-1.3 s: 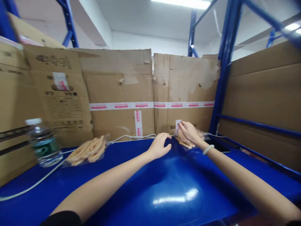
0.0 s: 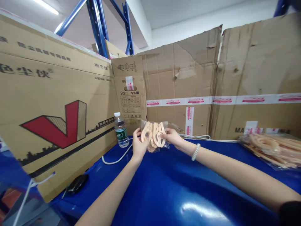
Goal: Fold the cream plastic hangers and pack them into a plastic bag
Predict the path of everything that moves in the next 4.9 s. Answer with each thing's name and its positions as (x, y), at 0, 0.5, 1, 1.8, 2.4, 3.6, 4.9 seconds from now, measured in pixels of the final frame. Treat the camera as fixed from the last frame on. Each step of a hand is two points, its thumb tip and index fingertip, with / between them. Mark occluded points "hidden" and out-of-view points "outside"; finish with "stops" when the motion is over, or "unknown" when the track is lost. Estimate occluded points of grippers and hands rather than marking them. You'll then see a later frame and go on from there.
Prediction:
clear plastic hanger bag: (153, 136) (203, 178) (201, 185) (212, 179) (212, 158) (189, 137) (151, 140)
bunch of folded cream hangers: hidden hidden hidden hidden hidden (193, 149) (188, 153)
left hand: (147, 137)/(141, 129) (188, 182)/(201, 192) (181, 163)/(180, 165) (194, 157)/(188, 160) (206, 135)/(203, 132) (187, 117)/(188, 118) (199, 183)/(202, 162)
right hand: (160, 135)/(160, 135) (216, 167)/(207, 157) (225, 175)/(222, 181) (227, 168)/(216, 158) (232, 160)/(223, 152) (211, 170)/(209, 155) (247, 200)/(215, 158)

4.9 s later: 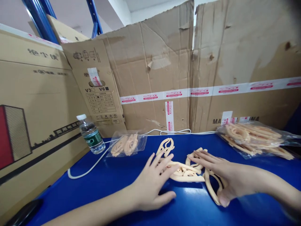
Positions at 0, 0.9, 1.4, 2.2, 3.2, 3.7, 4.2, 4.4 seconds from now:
cream folding hanger: (181, 173) (175, 143) (181, 151) (166, 165) (182, 165) (177, 178) stops
cream folding hanger: (214, 184) (191, 144) (192, 140) stops
bunch of folded cream hangers: (165, 154) (176, 135) (172, 136) stops
small cream hanger extension: hidden hidden hidden hidden (202, 151) (202, 159) (205, 172) (206, 176)
left hand: (171, 190)/(177, 164) (182, 147)/(182, 137) (182, 166)/(180, 145) (164, 152)/(163, 153) (180, 166)/(174, 169) (183, 166)/(187, 174) (180, 167)/(180, 179) (181, 167)/(180, 178)
right hand: (219, 199)/(191, 156) (193, 164)/(185, 154) (191, 149)/(191, 157) (189, 177)/(189, 177) (188, 156)/(197, 161) (188, 162)/(186, 166) (194, 170)/(182, 169) (195, 170)/(181, 168)

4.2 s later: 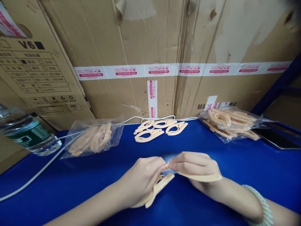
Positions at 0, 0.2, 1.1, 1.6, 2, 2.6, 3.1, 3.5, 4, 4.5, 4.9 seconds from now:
cream folding hanger: (158, 187) (158, 187) (148, 169) (153, 163) (156, 170) (154, 169) (148, 162) stops
small cream hanger extension: (198, 176) (202, 185) (188, 150) (191, 152) (191, 152) (191, 152) (192, 151) (192, 151) (193, 150) (189, 148) (189, 149)
curved cream hanger arm: hidden hidden hidden hidden (176, 162) (189, 169) (192, 161) (185, 160) stops
left hand: (164, 166)/(163, 180) (164, 165)/(163, 179) (158, 161)/(160, 148) (157, 155)/(159, 149) (158, 156)/(158, 156) (158, 156)/(156, 155) (152, 147)/(151, 151) (152, 147)/(151, 151) (153, 148)/(151, 150) (153, 148)/(152, 151) (153, 152)/(152, 151)
right hand: (183, 172)/(166, 171) (185, 175)/(166, 171) (192, 152)/(185, 142) (170, 178)/(162, 172) (168, 176)/(166, 177) (172, 179)/(171, 184) (184, 166)/(183, 174) (189, 164)/(180, 170) (200, 159)/(193, 158) (188, 168)/(184, 172) (189, 162)/(186, 170)

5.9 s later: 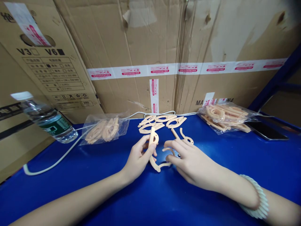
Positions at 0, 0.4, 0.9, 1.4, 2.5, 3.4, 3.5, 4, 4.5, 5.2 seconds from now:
cream folding hanger: (153, 153) (153, 154) (156, 151) (158, 166) (142, 163) (153, 157) (153, 154) (157, 150) (150, 161) (152, 156)
small cream hanger extension: hidden hidden (185, 163) (188, 176) (190, 132) (186, 135) (186, 135) (186, 135) (186, 135) hidden
cream hanger hook: (165, 164) (168, 171) (158, 176) hidden (151, 167) (160, 146) (167, 141) (169, 147) (172, 154) (172, 144)
left hand: (158, 144)/(158, 141) (160, 146)/(162, 140) (158, 149)/(163, 141) (164, 160)/(158, 162) (155, 141)/(155, 147) (149, 138)/(148, 140) (149, 137)/(147, 139) (163, 164)/(167, 161) (161, 170)/(159, 177) (161, 164)/(167, 166)
right hand: (177, 160)/(168, 161) (175, 160)/(160, 144) (170, 145)/(170, 150) (166, 161)/(171, 171) (192, 129)/(185, 133) (168, 170)/(161, 159) (169, 168)/(167, 161) (170, 173)/(173, 164) (165, 182)/(168, 173) (169, 156)/(167, 152)

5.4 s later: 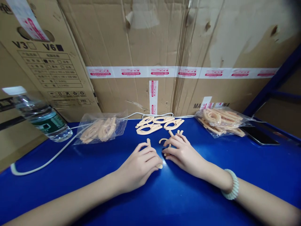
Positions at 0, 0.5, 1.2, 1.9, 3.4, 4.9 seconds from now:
cream folding hanger: (151, 154) (152, 150) (152, 147) (152, 147) (152, 149) (152, 149)
left hand: (158, 165)/(162, 167) (158, 170)/(162, 167) (156, 164)/(162, 161) (155, 160)/(159, 162) (143, 172)/(155, 167) (154, 134)/(155, 128)
right hand: (166, 155)/(163, 155) (168, 156)/(163, 155) (189, 150)/(182, 145) (188, 146)/(191, 143) (194, 130)/(198, 141) (190, 139)/(186, 139)

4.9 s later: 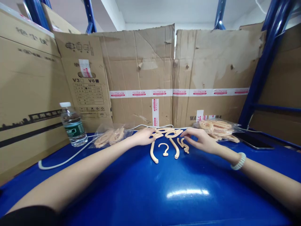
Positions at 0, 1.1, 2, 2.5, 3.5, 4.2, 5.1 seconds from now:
cream folding hanger: (154, 135) (167, 156) (153, 155) (157, 158) (156, 189) (151, 182) (155, 171)
small cream hanger extension: hidden hidden hidden (186, 132) (190, 169) (200, 144) (190, 145)
left hand: (157, 138)/(157, 134) (166, 163)/(172, 152) (150, 143)/(149, 143) (154, 147)/(153, 148) (168, 168)/(168, 180) (168, 164)/(166, 177) (161, 154)/(162, 153)
right hand: (185, 137)/(182, 138) (169, 155)/(172, 159) (177, 153)/(177, 155) (178, 144)/(181, 145) (177, 169)/(173, 173) (186, 145)/(180, 149) (186, 142)/(182, 135)

